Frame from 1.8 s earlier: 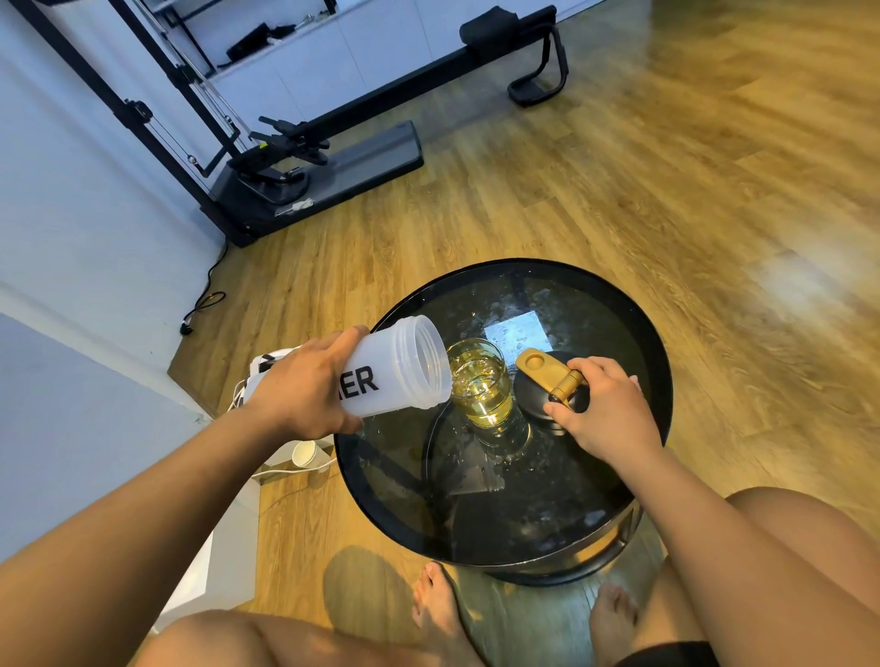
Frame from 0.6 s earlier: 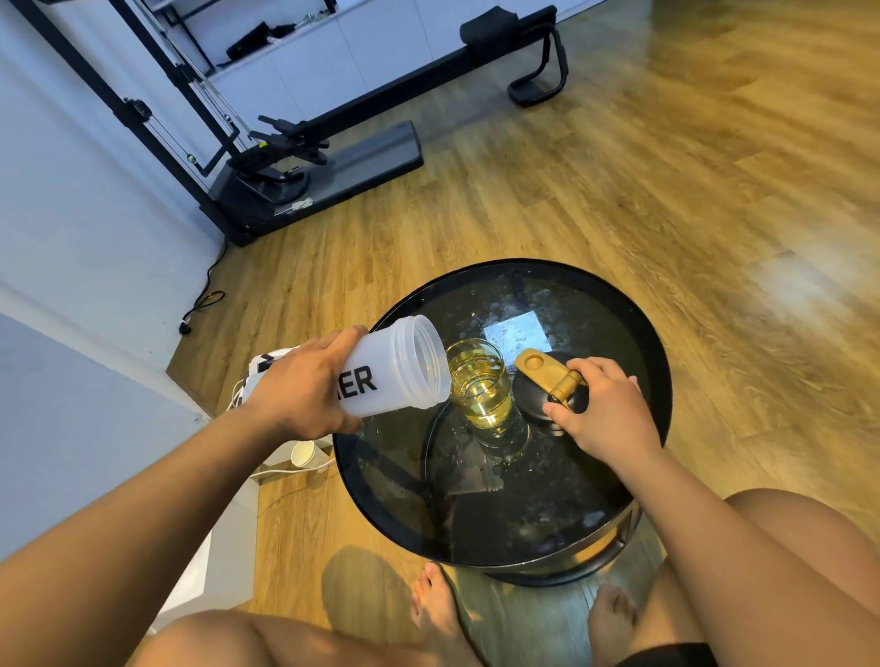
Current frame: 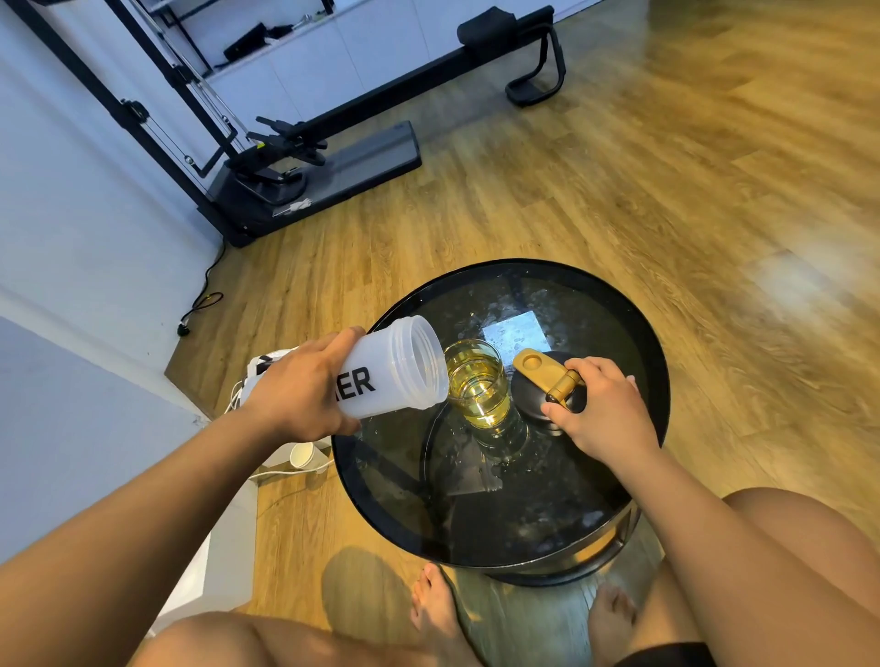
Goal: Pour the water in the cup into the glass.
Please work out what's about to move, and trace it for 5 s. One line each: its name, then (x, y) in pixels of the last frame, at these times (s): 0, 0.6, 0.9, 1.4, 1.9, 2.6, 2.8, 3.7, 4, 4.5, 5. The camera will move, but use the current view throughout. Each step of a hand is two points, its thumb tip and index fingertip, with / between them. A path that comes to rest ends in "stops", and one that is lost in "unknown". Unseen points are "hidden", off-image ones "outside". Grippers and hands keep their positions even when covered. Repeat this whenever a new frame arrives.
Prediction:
translucent plastic shaker cup: (356, 375) (356, 375) (356, 375) (356, 373) (355, 369) (345, 357) (344, 356) (347, 352) (344, 345) (344, 334) (345, 304)
left hand: (361, 429)/(367, 344) (362, 427)/(367, 343) (361, 428)/(368, 341) (360, 428)/(368, 340) (360, 420)/(367, 335) (352, 407)/(358, 321) (350, 404)/(357, 319) (352, 401)/(359, 316) (353, 393)/(358, 307) (357, 377)/(365, 291) (345, 338)/(389, 279)

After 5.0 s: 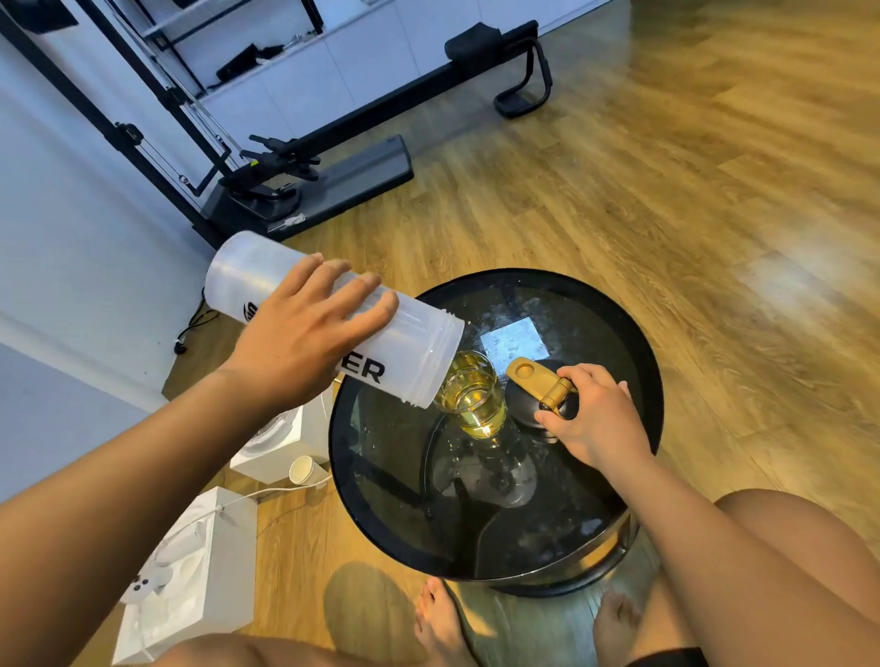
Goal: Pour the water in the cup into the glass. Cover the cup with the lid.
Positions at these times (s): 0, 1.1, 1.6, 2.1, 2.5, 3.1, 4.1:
translucent plastic shaker cup: (337, 320) (350, 399) (370, 408) (325, 422) (348, 427) (357, 437) (375, 460)
black lid with gold flip cap: (542, 395) (546, 400) (559, 411) (348, 324) (292, 387) (310, 384) (323, 402)
left hand: (339, 354)/(380, 295) (391, 429)/(318, 376) (409, 445)/(340, 398) (371, 435)/(286, 372) (370, 420)/(320, 365) (376, 417)/(317, 368) (378, 443)/(354, 379)
right hand: (535, 411)/(558, 371) (544, 412)/(564, 365) (547, 417)/(571, 389) (341, 328)/(341, 287) (280, 390)/(276, 347) (320, 384)/(292, 364) (259, 420)/(280, 379)

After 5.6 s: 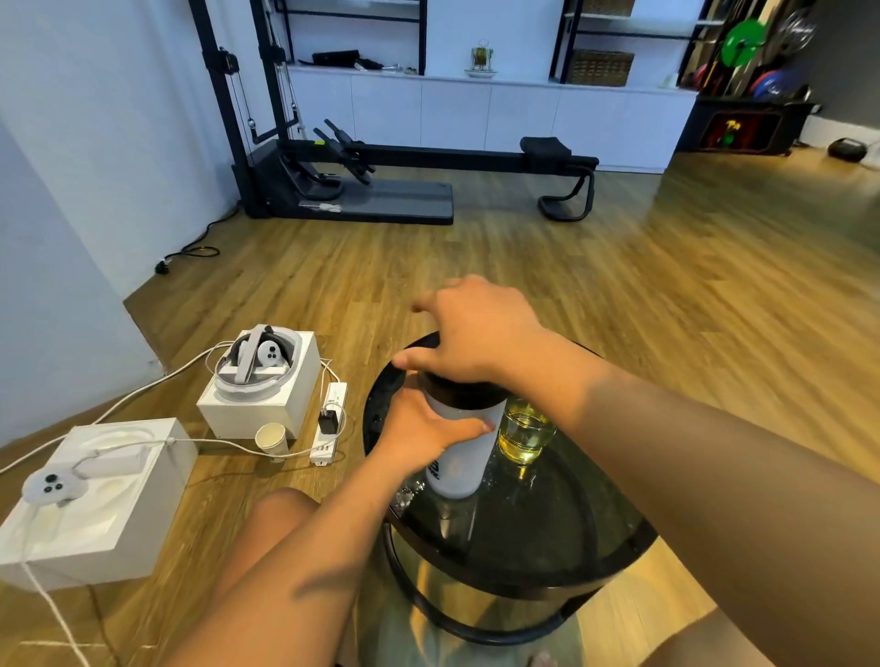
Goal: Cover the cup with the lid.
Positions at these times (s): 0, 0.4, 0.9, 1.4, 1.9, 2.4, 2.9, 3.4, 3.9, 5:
left hand: (491, 425)/(446, 379) (491, 425)/(445, 355) (490, 427)/(443, 351) (494, 429)/(444, 352) (492, 427)/(447, 358) stops
right hand: (391, 350)/(423, 323) (429, 359)/(433, 314) (458, 408)/(412, 334) (470, 420)/(410, 345) (432, 406)/(426, 333) (428, 313)/(480, 336) (436, 356)/(478, 341) (430, 354)/(439, 314) (430, 365)/(472, 322) (423, 360)/(433, 318)

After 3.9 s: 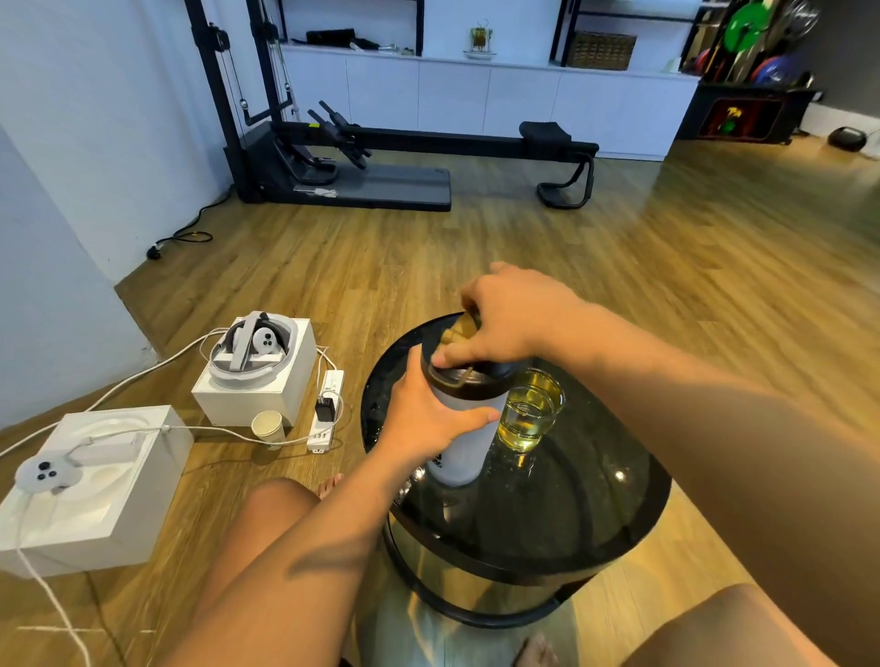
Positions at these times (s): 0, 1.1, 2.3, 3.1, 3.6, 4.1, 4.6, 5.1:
black lid with gold flip cap: (467, 356) (466, 359) (454, 361) (441, 359) stops
left hand: (493, 413)/(439, 347) (495, 415)/(444, 349) (463, 431)/(456, 366) (479, 408)/(441, 353) (479, 408)/(439, 355) (486, 405)/(439, 355) (488, 406)/(437, 358) (494, 413)/(437, 351)
right hand: (431, 352)/(474, 309) (423, 347)/(433, 304) (445, 399)/(411, 355) (402, 355)/(415, 335) (406, 353)/(411, 331) stops

